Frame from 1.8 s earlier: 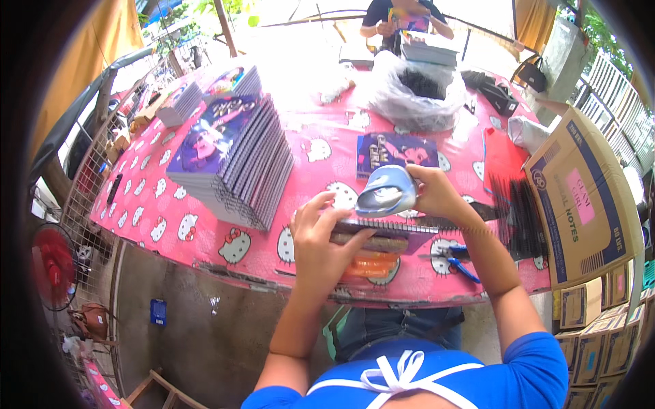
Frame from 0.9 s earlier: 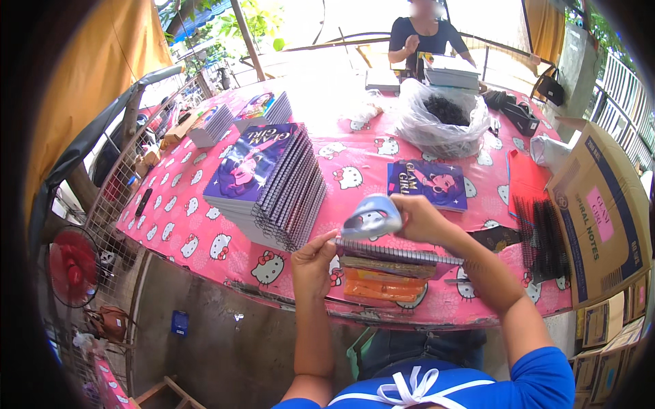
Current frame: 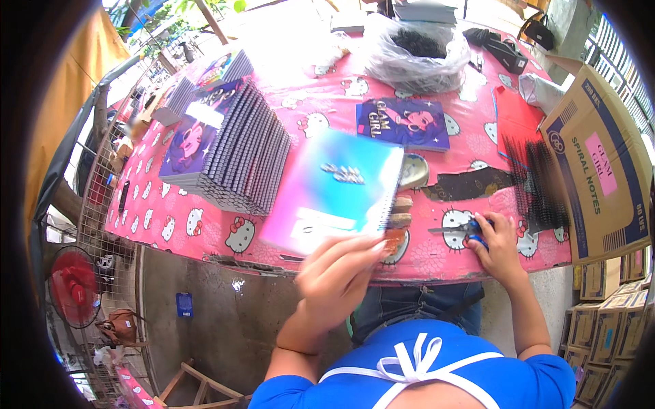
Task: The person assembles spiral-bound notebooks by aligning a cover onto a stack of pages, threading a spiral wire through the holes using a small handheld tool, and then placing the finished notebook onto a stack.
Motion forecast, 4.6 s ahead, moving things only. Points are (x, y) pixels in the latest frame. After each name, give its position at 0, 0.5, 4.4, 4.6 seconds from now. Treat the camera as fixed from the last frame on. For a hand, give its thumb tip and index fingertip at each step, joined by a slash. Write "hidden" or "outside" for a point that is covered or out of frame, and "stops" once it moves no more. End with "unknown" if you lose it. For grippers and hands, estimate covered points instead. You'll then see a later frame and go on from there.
blue-handled pliers: (471, 231) (420, 257) (487, 217) (487, 217)
Glam Girl notebook: (336, 194) (345, 199) (200, 128) (200, 128)
left hand: (371, 260)/(360, 255) (382, 248)/(380, 242) (345, 280)/(352, 245) (355, 242)/(344, 211)
right hand: (473, 243)/(483, 218) (414, 273)/(412, 251) unknown

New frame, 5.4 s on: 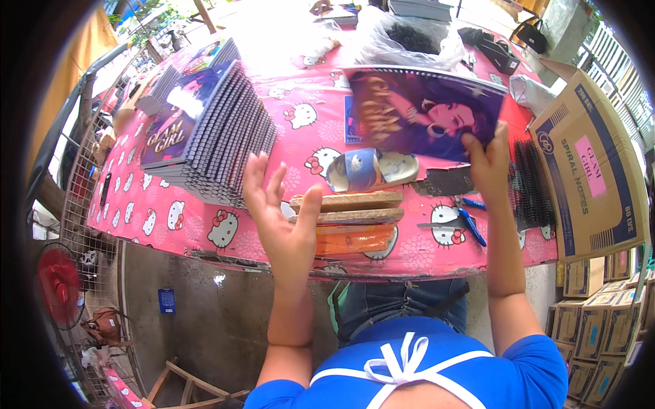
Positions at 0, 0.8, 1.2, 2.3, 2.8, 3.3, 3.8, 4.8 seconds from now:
blue slide sandal: (372, 169) (372, 169) (372, 169) (372, 169) (372, 169) (369, 161) (434, 157) (403, 126)
Glam Girl notebook: (425, 112) (342, 205) (369, 200) (354, 199) (352, 201) (360, 205) (364, 200) (360, 204)
black spiral coil: hidden hidden hidden (454, 196) (446, 207) (444, 209) (446, 201) (389, 195)
left hand: (316, 185)/(281, 156) (264, 198)/(269, 171) (331, 193)/(276, 170) (414, 205)/(409, 184) (402, 215)/(402, 200) (411, 215)/(398, 177) (405, 209)/(389, 179) (329, 197)/(302, 179)
right hand: (459, 134)/(476, 124) (434, 204)/(435, 183) (503, 152)/(505, 150) (455, 200)/(447, 187) (434, 213)/(437, 194) (402, 179)/(395, 155) (446, 177)/(437, 157) (382, 164)/(367, 139)

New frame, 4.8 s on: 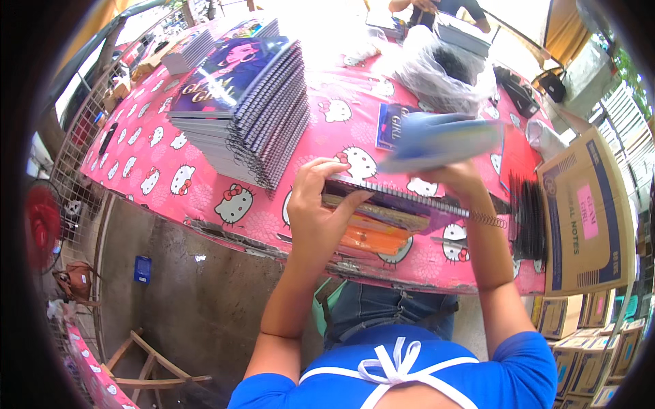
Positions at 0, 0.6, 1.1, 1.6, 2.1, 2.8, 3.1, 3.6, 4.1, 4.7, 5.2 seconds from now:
blue slide sandal: (440, 143) (374, 150) (384, 155) (374, 164) (374, 164) (385, 168) (447, 132) (399, 165) (444, 178) (444, 178) hidden
blue-handled pliers: (487, 239) (487, 239) (487, 239) (487, 239) (487, 239) (487, 239) (487, 239) (487, 239) (487, 239) (443, 271) (475, 245)
Glam Girl notebook: (394, 204) (394, 200) (395, 192) (398, 193) (397, 191) (416, 197) (414, 203) (418, 196) (386, 177) (386, 187) (386, 186)
black spiral coil: (425, 201) (407, 193) (408, 185) (413, 187) (410, 185) (430, 193) (427, 198) (427, 191) (417, 158) (431, 205) (442, 200)
left hand: (366, 192)/(345, 169) (318, 177)/(315, 161) (344, 181)/(332, 152) (373, 191)/(360, 164) (367, 193)/(358, 167) (353, 185)/(352, 168) (348, 187)/(347, 172) (352, 180)/(349, 167) (381, 268)/(339, 255) (401, 250)/(412, 242) (414, 245)/(425, 232)
right hand: (414, 173)/(405, 146) (389, 172)/(382, 147) (412, 175)/(406, 154) (388, 186)/(388, 172) (384, 185)/(383, 170) (411, 190)/(403, 165) (412, 164)/(401, 139) (425, 182)/(425, 161) (471, 249)/(487, 227) (437, 286)/(438, 261) (473, 257)/(488, 231)

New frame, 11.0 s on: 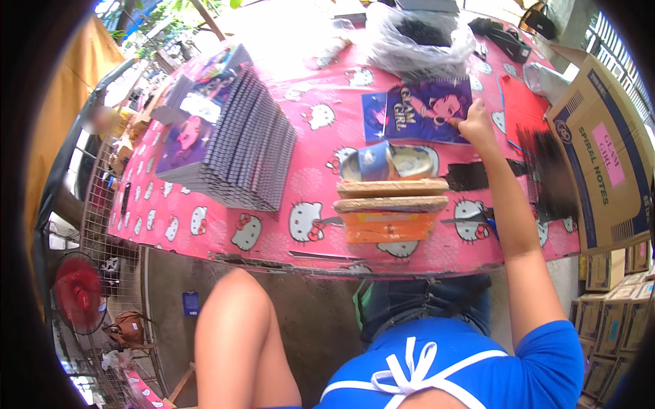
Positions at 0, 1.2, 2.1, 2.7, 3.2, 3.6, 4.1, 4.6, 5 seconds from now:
blue slide sandal: (388, 163) (388, 163) (388, 163) (388, 163) (388, 163) (388, 163) (379, 160) (452, 158) (490, 158)
Glam Girl notebook: (428, 110) (392, 192) (379, 193) (391, 193) (391, 191) (385, 200) (402, 195) (387, 196) (407, 199)
black spiral coil: hidden hidden (476, 196) (476, 199) (480, 196) (472, 205) (468, 202) (472, 199) (454, 199)
right hand: (449, 119)/(469, 106) (513, 145)/(519, 139) (474, 194)/(473, 184) (473, 204)/(466, 190) (474, 201)/(475, 185) (466, 179)/(458, 161) (417, 183)/(410, 161) (461, 174)/(451, 145) (455, 169)/(443, 144)

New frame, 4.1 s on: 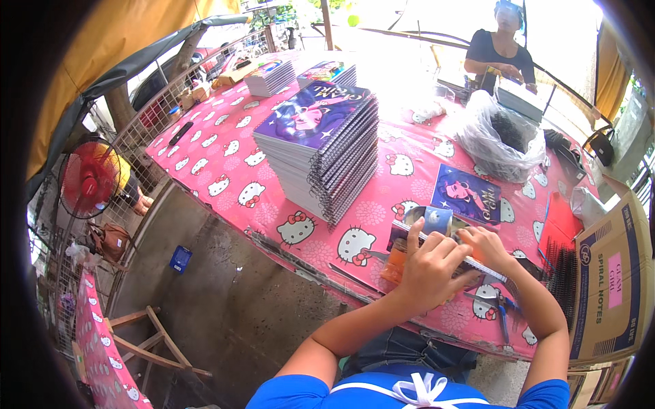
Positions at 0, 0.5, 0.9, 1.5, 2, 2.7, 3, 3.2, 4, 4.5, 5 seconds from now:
blue slide sandal: (438, 222) (497, 242) (526, 252) (508, 213) (466, 213) (483, 238) stops
blue-handled pliers: (503, 313) (503, 313) (503, 313) (503, 313) (503, 310) (503, 306) (487, 311) (466, 307) (505, 297) (498, 303) (498, 303)
Glam Girl notebook: (450, 256) (439, 251) (453, 260) (447, 252) (450, 255) (431, 218) (420, 234) (421, 235) (306, 74) (316, 110) (316, 110)
black spiral coil: (499, 278) (503, 278) (490, 272) (482, 260) (460, 253) (487, 228) (465, 250) (464, 253) hidden hidden hidden
left hand: (474, 273)/(467, 252) (468, 270)/(457, 256) (451, 255)/(442, 231) (423, 239)/(411, 211) (394, 224)/(396, 210) (428, 310)/(401, 295) (439, 287)/(445, 278) (438, 287)/(444, 279) (229, 92)/(224, 107) (243, 122)/(240, 119) (367, 257)/(354, 243)
right hand: (458, 253)/(460, 233) (497, 258)/(499, 233) (496, 252)/(495, 230) (469, 236)/(465, 211) (453, 225)/(449, 205) (493, 316)/(513, 298) (478, 322)/(492, 298) (457, 322)/(475, 294) (501, 298)/(514, 288) (468, 185)/(471, 173) (466, 193)/(468, 180)

